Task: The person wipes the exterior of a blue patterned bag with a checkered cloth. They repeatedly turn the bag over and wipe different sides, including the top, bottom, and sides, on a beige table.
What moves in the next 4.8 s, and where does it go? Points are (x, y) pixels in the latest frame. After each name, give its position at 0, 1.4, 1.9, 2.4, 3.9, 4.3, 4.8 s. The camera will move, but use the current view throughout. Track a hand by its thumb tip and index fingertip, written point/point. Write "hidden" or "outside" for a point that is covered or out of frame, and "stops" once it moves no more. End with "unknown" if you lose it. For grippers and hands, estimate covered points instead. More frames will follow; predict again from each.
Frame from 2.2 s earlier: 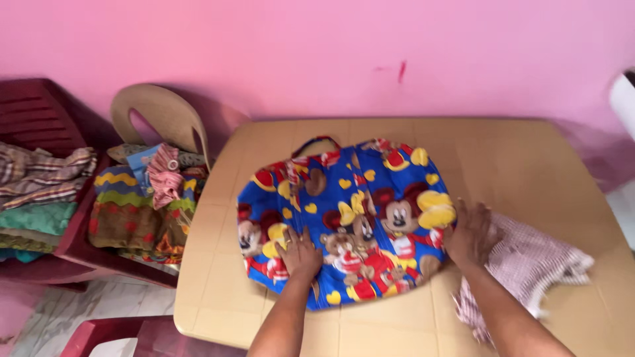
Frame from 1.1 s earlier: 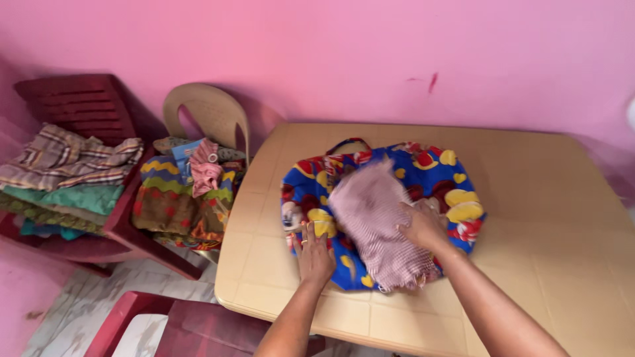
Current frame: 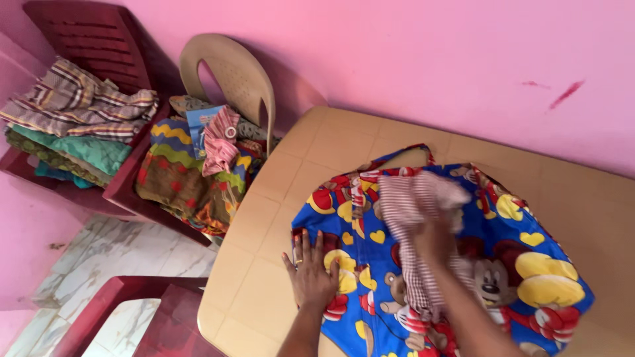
blue Mickey Mouse patterned bag: (437, 263) (440, 266) (447, 259) (451, 266) (431, 299) (422, 298) (431, 291)
red and white checkered cloth: (422, 228) (505, 210) (363, 220) (344, 247) (360, 327) (484, 286) (349, 268)
left hand: (335, 258)/(318, 229) (338, 254)/(324, 225) (339, 254)/(323, 230) (340, 254)/(324, 225) (330, 338)/(311, 281) (335, 352)/(310, 280) (326, 348)/(307, 284)
right hand: (414, 226)/(413, 202) (496, 201)/(493, 173) (379, 226)/(374, 207) (359, 255)/(348, 239) (371, 347)/(352, 331) (468, 293)/(484, 256) (334, 295)/(318, 268)

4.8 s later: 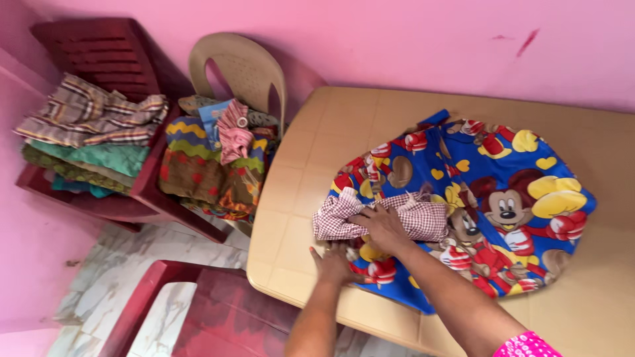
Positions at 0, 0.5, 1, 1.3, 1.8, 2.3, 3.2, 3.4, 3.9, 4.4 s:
blue Mickey Mouse patterned bag: (456, 210) (458, 229) (445, 238) (449, 237) (443, 236) (438, 238) (455, 266) stops
red and white checkered cloth: (377, 218) (473, 293) (554, 234) (470, 293) outside (539, 216) outside stops
left hand: (370, 287)/(341, 239) (363, 293)/(346, 230) (375, 272)/(369, 234) (442, 302)/(424, 246) (417, 294)/(419, 250) (416, 287)/(421, 252) (419, 292)/(425, 255) (435, 338)/(430, 276) (369, 341)/(352, 320) (372, 348)/outside
right hand: (370, 237)/(352, 217) (483, 331)/(460, 318) (556, 287)/(552, 259) (472, 327)/(447, 295) outside (545, 248)/(539, 222) (615, 276)/outside (577, 339)/(594, 313) outside outside

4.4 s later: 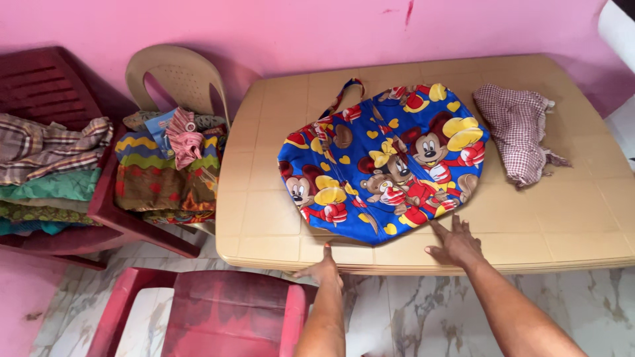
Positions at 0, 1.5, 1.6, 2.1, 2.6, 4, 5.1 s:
blue Mickey Mouse patterned bag: (382, 164) (382, 164) (382, 164) (382, 164) (374, 187) (380, 177) (381, 178)
red and white checkered cloth: (516, 131) (516, 131) (516, 131) (516, 131) (516, 131) (370, 193) (340, 191)
left hand: (327, 245)/(297, 278) (335, 265)/(327, 287) (335, 270)/(330, 288) (354, 269)/(342, 286) (400, 229)/(392, 190) (358, 214)/(338, 207) (359, 216)/(337, 203)
right hand: (425, 251)/(431, 219) (432, 266)/(433, 234) (437, 266)/(434, 238) (436, 218)/(437, 218) (474, 171)/(473, 143) (368, 216)/(351, 193) (353, 186)/(342, 182)

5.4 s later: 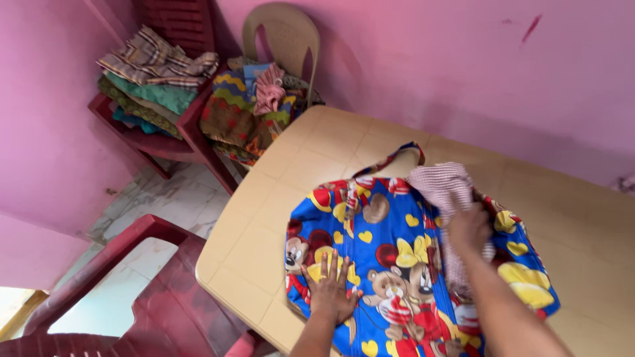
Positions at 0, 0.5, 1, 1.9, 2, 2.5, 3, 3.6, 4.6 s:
blue Mickey Mouse patterned bag: (415, 268) (421, 258) (421, 250) (420, 270) (421, 275) (403, 273) (412, 276) (419, 282) (437, 288)
red and white checkered cloth: (451, 213) (363, 197) (324, 233) (485, 199) (408, 222) (599, 250) (437, 278) (465, 262) (394, 265)
left hand: (362, 292)/(346, 256) (362, 288)/(346, 254) (360, 291)/(346, 258) (363, 291)/(350, 256) (364, 290)/(351, 256) (362, 295)/(348, 258) (331, 223)/(313, 199) (356, 294)/(363, 292) (362, 295)/(373, 274)
right hand: (450, 212)/(451, 205) (371, 214)/(356, 202) (333, 238)/(317, 239) (468, 219)/(468, 201) (421, 251)/(419, 248) (557, 254)/(570, 218) (418, 293)/(429, 255) (471, 268)/(496, 249) (407, 270)/(396, 247)

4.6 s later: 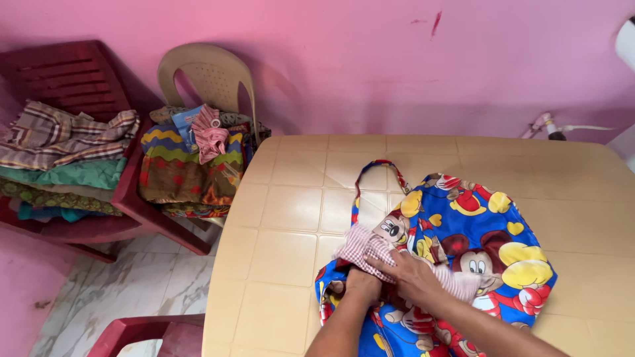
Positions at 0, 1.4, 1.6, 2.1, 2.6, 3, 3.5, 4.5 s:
blue Mickey Mouse patterned bag: (442, 270) (430, 274) (426, 274) (429, 279) (426, 277) (428, 267) (430, 250) (399, 261)
red and white checkered cloth: (397, 263) (532, 227) (492, 210) outside (476, 264) (350, 238) (326, 240) (567, 239)
left hand: (375, 302)/(376, 277) (376, 291)/(374, 284) (375, 284)/(374, 282) (372, 288)/(373, 286) (296, 252)/(291, 241) (311, 270)/(305, 253) (305, 262)/(301, 252) (377, 270)/(359, 239)
right hand: (408, 262)/(390, 245) (524, 214)/(546, 216) (501, 224)/(507, 218) (615, 243)/(631, 217) (486, 268)/(465, 232) (385, 235)/(368, 199) (346, 246)/(323, 230) (565, 257)/(562, 233)

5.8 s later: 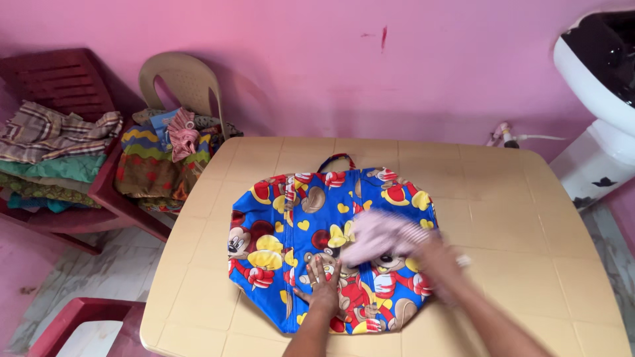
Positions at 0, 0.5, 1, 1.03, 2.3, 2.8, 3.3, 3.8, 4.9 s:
blue Mickey Mouse patterned bag: (332, 248) (335, 253) (335, 252) (336, 252) (291, 235) (344, 284) (343, 280) (344, 278) (305, 245)
red and white checkered cloth: (392, 240) (460, 169) (499, 258) (500, 265) (474, 339) (475, 301) (472, 292) (521, 173) (427, 109)
left hand: (344, 324)/(337, 269) (348, 326)/(337, 262) (350, 333)/(343, 280) (349, 341)/(345, 286) (245, 131)/(250, 124) (334, 267)/(329, 247) (340, 270)/(338, 266) (301, 211)/(300, 191) (224, 252)/(219, 239)
right hand: (420, 265)/(405, 247) (418, 266)/(415, 251) (506, 289)/(502, 263) (502, 296)/(498, 269) (439, 193)/(442, 184) (468, 266)/(498, 247) (466, 279)/(498, 254) (506, 174)/(514, 165) (406, 197)/(399, 180)

